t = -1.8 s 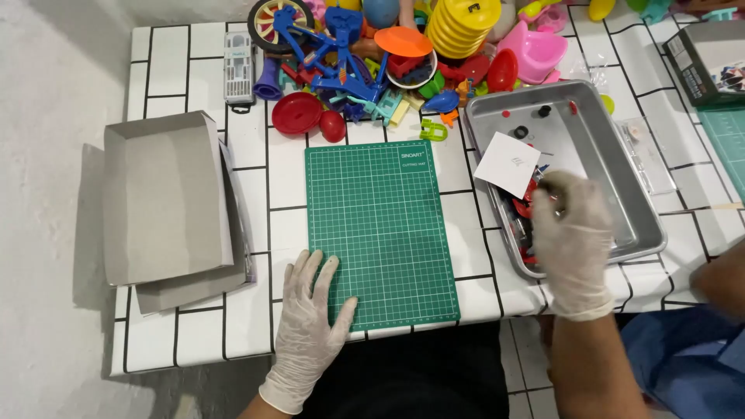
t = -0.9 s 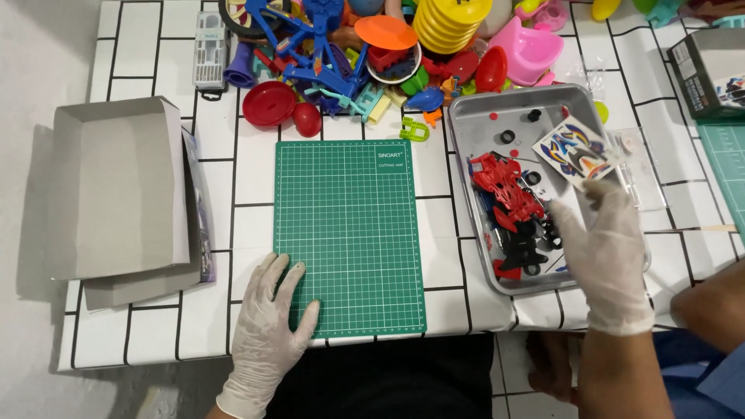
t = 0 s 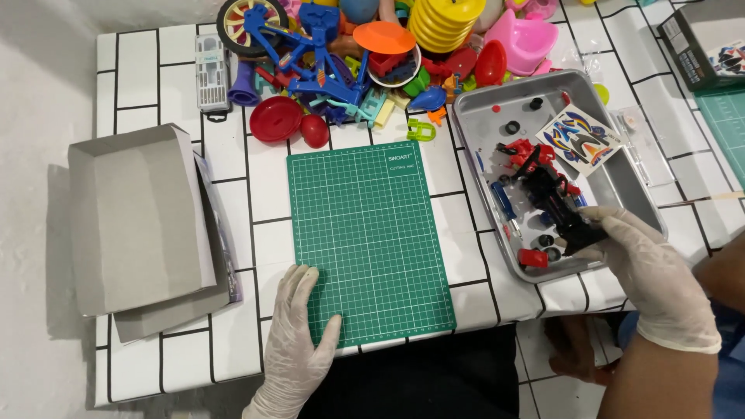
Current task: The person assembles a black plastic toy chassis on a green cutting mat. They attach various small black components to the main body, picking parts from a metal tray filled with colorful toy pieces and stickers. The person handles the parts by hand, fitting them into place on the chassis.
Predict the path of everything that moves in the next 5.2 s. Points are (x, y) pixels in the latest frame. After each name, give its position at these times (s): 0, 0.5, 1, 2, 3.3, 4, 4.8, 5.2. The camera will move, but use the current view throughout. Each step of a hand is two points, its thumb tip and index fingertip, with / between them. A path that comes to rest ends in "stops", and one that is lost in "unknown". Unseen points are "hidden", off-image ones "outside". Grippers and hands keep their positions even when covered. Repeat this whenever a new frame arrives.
black toy car chassis: (560, 209) (580, 191) (381, 228) (366, 223) stops
left hand: (336, 315)/(313, 272) (354, 295)/(353, 250) (350, 231)/(349, 213) (356, 226)/(350, 203) (349, 223)/(343, 224) (349, 222)/(343, 225) (345, 220)/(343, 220) (359, 244)/(347, 185)
right hand: (606, 223)/(587, 213) (653, 215)/(629, 215) (480, 180)/(423, 193) (376, 219)/(375, 214) (389, 234)/(384, 221) (388, 233)/(384, 221) (389, 233)/(381, 215) (392, 220)/(390, 218)

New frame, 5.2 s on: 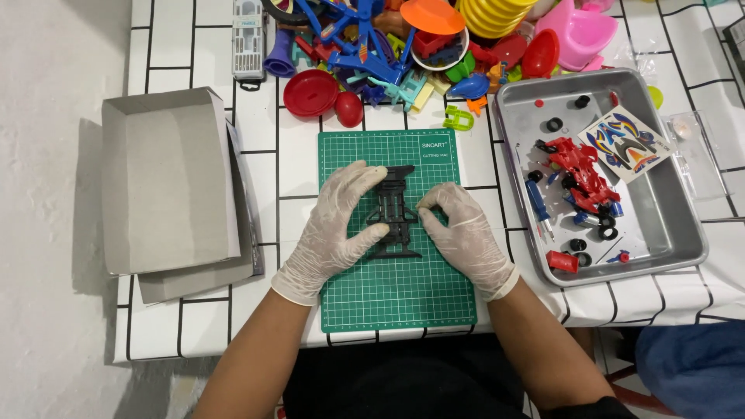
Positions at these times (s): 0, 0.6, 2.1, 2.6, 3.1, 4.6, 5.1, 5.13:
red toy car body shell: (581, 173) (578, 171) (588, 146) stops
left hand: (393, 233)/(384, 171) (371, 207)/(371, 217) (360, 205)/(373, 210) (361, 204)/(374, 208) (361, 204)/(374, 209) (393, 180)/(388, 169) (387, 183)/(389, 178) (387, 183)/(390, 178)
right hand: (422, 211)/(419, 209) (568, 209)/(588, 162) (606, 216)/(584, 195) (616, 218)/(602, 206) (596, 220)/(593, 216) (400, 178)/(398, 176) (403, 179)/(402, 168) (401, 180)/(401, 169)

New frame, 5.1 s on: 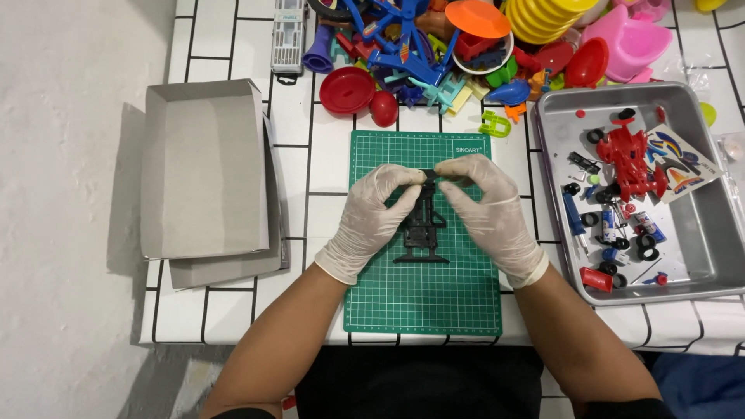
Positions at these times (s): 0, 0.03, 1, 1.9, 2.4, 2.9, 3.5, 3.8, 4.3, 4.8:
left hand: (421, 185)/(425, 180) (421, 185)/(425, 181) (404, 181)/(402, 164) (410, 186)/(406, 168) (413, 187)/(408, 166) (413, 187)/(409, 168) (413, 187)/(409, 167) (401, 171)/(402, 155) (389, 162)/(395, 152) (403, 166)/(408, 155)
right hand: (438, 182)/(437, 170) (435, 182)/(436, 172) (429, 191)/(431, 189) (428, 193)/(429, 189) (428, 196)/(425, 175) (425, 196)/(422, 179) (440, 184)/(430, 173) (457, 177)/(446, 162) (465, 164)/(481, 162) (477, 158)/(486, 179)

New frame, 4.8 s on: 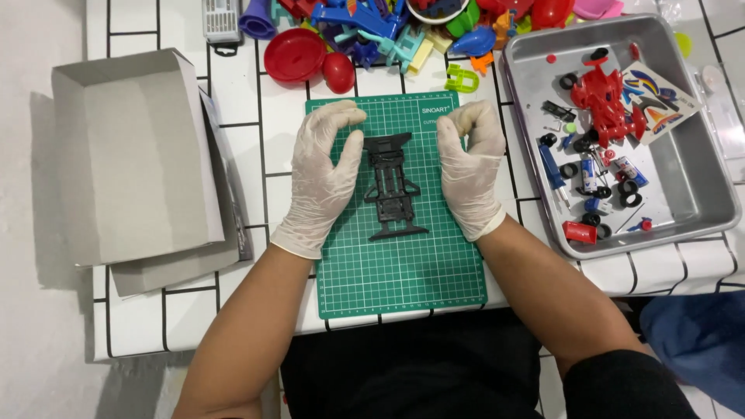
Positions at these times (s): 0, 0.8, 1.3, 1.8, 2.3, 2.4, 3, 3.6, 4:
flat black plastic cover piece: (558, 111) (558, 111) (558, 111) (558, 111) (558, 111) (558, 111) (556, 102) (426, 175) (402, 153)
left hand: (360, 129)/(364, 117) (347, 135)/(347, 111) (344, 132)/(349, 112) (352, 131)/(355, 112) (355, 129)/(358, 114) (356, 129)/(360, 115) (359, 132)/(359, 113) (404, 172)/(406, 149) (388, 159)/(390, 138)
right hand: (442, 113)/(454, 136) (446, 104)/(437, 135) (436, 115)/(440, 147) (424, 119)/(428, 148) (534, 102)/(527, 93) (560, 107)/(549, 107) (564, 100)/(556, 102) (428, 166)/(424, 168) (396, 146)/(395, 148)

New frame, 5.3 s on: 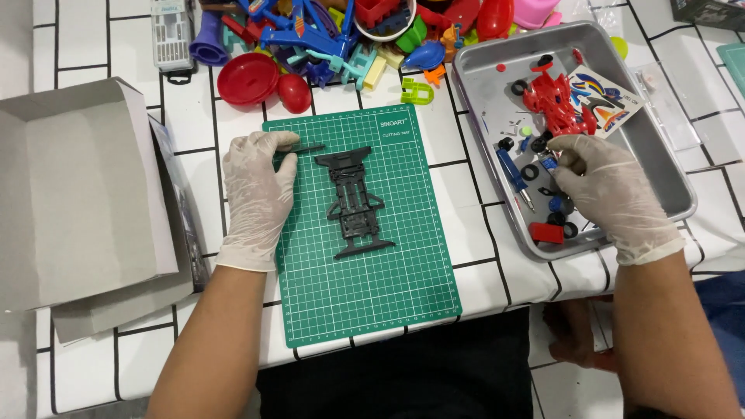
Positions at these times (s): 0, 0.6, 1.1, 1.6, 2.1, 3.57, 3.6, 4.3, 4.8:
small black plastic clip: hidden hidden hidden hidden hidden (415, 182) (404, 181) (329, 149) (348, 148)
blue and white battery: (552, 168) (552, 192) stops
left hand: (290, 155)/(296, 138) (292, 151)/(296, 137) (293, 153)/(295, 136) (291, 153)/(293, 136) (289, 149)/(293, 135) (347, 174)/(337, 145) (357, 182)/(346, 151) (319, 155)/(318, 142) (328, 156)/(325, 129)
right hand: (562, 172)/(548, 146) (584, 168)/(573, 162) (588, 167)/(568, 162) (609, 200)/(585, 190) (606, 193)/(603, 151) (421, 181)/(418, 184) (408, 180)/(405, 184) (327, 157)/(328, 139) (346, 147)/(349, 142)

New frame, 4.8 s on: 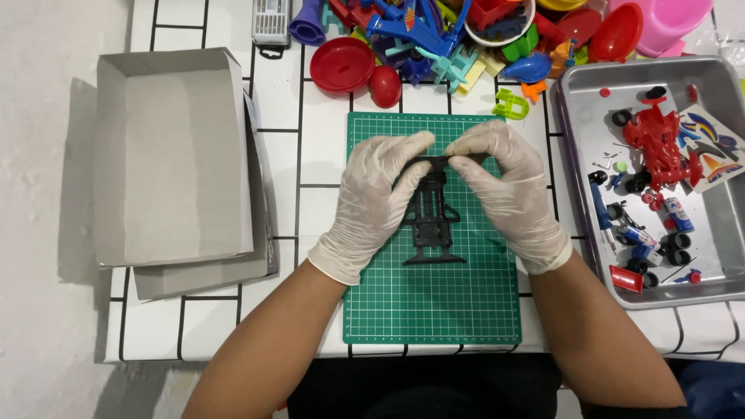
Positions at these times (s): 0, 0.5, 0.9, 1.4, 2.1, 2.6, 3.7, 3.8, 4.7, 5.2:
small black plastic clip: (447, 159) (433, 176) stops
left hand: (425, 164)/(430, 137) (424, 198)/(422, 150) (426, 198)/(421, 151) (426, 202)/(424, 152) (426, 205)/(433, 144) (425, 203)/(436, 150) (425, 178)/(420, 161) (423, 179)/(420, 163) (427, 182)/(426, 165) (428, 180)/(428, 163)
right hand: (446, 158)/(450, 154) (438, 180)/(440, 171) (439, 180)/(438, 174) (440, 178)/(440, 177) (441, 182)/(437, 179) (437, 178)/(435, 176) (438, 173)/(438, 172) stops

